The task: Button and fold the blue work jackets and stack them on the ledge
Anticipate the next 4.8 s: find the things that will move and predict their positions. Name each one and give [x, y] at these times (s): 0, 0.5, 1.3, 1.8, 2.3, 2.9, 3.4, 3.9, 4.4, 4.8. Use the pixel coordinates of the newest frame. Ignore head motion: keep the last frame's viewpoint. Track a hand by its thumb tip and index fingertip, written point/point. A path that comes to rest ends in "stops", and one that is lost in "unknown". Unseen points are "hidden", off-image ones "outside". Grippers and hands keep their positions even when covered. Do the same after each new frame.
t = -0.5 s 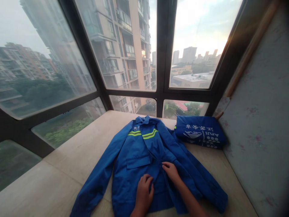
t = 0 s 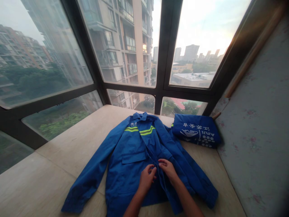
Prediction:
left hand: [155, 168]/[155, 167] [157, 174]/[155, 176] [142, 187]/[144, 182] [130, 169]/[129, 176] [150, 172]/[151, 165] [150, 169]/[153, 169] [150, 170]/[151, 172] [153, 173]/[156, 174] stops
right hand: [158, 164]/[158, 162] [161, 167]/[158, 168] [157, 186]/[155, 184] unknown

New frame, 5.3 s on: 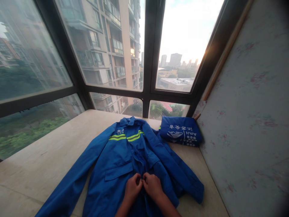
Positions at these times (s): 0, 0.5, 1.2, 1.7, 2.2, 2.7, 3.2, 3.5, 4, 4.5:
left hand: [141, 180]/[141, 182] [142, 176]/[140, 180] [139, 183]/[141, 185] [136, 164]/[139, 162] [136, 165]/[137, 160] [134, 163]/[136, 163] [133, 164]/[134, 165] [134, 165]/[135, 165] stops
right hand: [145, 181]/[143, 180] [144, 179]/[141, 181] [145, 178]/[144, 181] [141, 165]/[138, 164] [143, 160]/[142, 161] [139, 164]/[138, 164] [137, 164]/[136, 165] [140, 162]/[139, 163] [140, 162]/[138, 162] [139, 169]/[136, 164]

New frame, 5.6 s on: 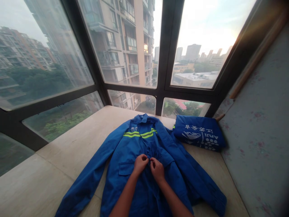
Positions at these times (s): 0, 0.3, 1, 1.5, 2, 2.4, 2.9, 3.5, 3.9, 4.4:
right hand: [152, 162]/[149, 160] [151, 159]/[150, 160] [151, 160]/[150, 161] [155, 161]/[154, 164] [148, 159]/[148, 159] [151, 161]/[148, 163] [151, 158]/[150, 160] stops

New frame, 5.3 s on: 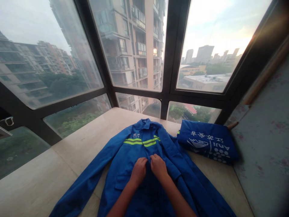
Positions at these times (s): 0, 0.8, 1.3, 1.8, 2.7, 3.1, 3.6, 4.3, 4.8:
blue work jacket with yellow stripes: [146, 171] [144, 169] [145, 168] [145, 167] [145, 165] stops
left hand: [145, 165]/[150, 162] [148, 159]/[150, 156] [152, 154]/[151, 154] [148, 155]/[149, 155] [148, 155]/[151, 156] [149, 154]/[151, 155] stops
right hand: [153, 160]/[150, 160] [154, 155]/[151, 154] [153, 156]/[152, 157] [151, 158]/[152, 155] [151, 157]/[151, 153] [153, 153]/[151, 152] [153, 157]/[151, 153] stops

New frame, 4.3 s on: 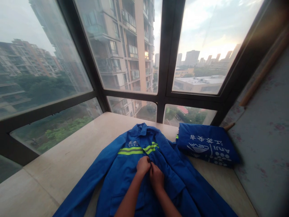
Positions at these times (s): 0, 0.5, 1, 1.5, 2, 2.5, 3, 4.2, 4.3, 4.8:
left hand: [148, 164]/[150, 163] [148, 164]/[150, 164] [149, 163]/[150, 164] [148, 164]/[149, 166] [147, 166]/[147, 167] [148, 166]/[149, 166] [148, 166]/[150, 164] [146, 152]/[148, 148] [145, 152]/[147, 150] [143, 152]/[144, 151]
right hand: [153, 168]/[150, 163] [153, 168]/[150, 163] [154, 168]/[151, 164] [153, 169]/[151, 164] [150, 165]/[150, 170] [151, 161]/[151, 166] [152, 164]/[152, 166] [152, 163]/[152, 168] [153, 161]/[153, 166] [153, 148]/[153, 148]

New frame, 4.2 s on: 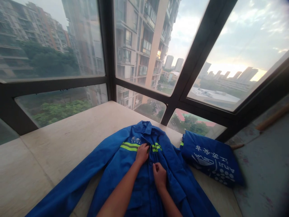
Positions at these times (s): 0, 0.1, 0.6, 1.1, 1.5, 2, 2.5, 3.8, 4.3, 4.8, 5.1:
right hand: [154, 164]/[152, 168] [155, 162]/[153, 166] [155, 149]/[155, 148] [151, 149]/[150, 149] [153, 153]/[154, 148] [152, 153]/[152, 149] [152, 152]/[150, 148] [153, 154]/[151, 148] [152, 155]/[150, 148] [152, 155]/[150, 155] [152, 156]/[148, 154]

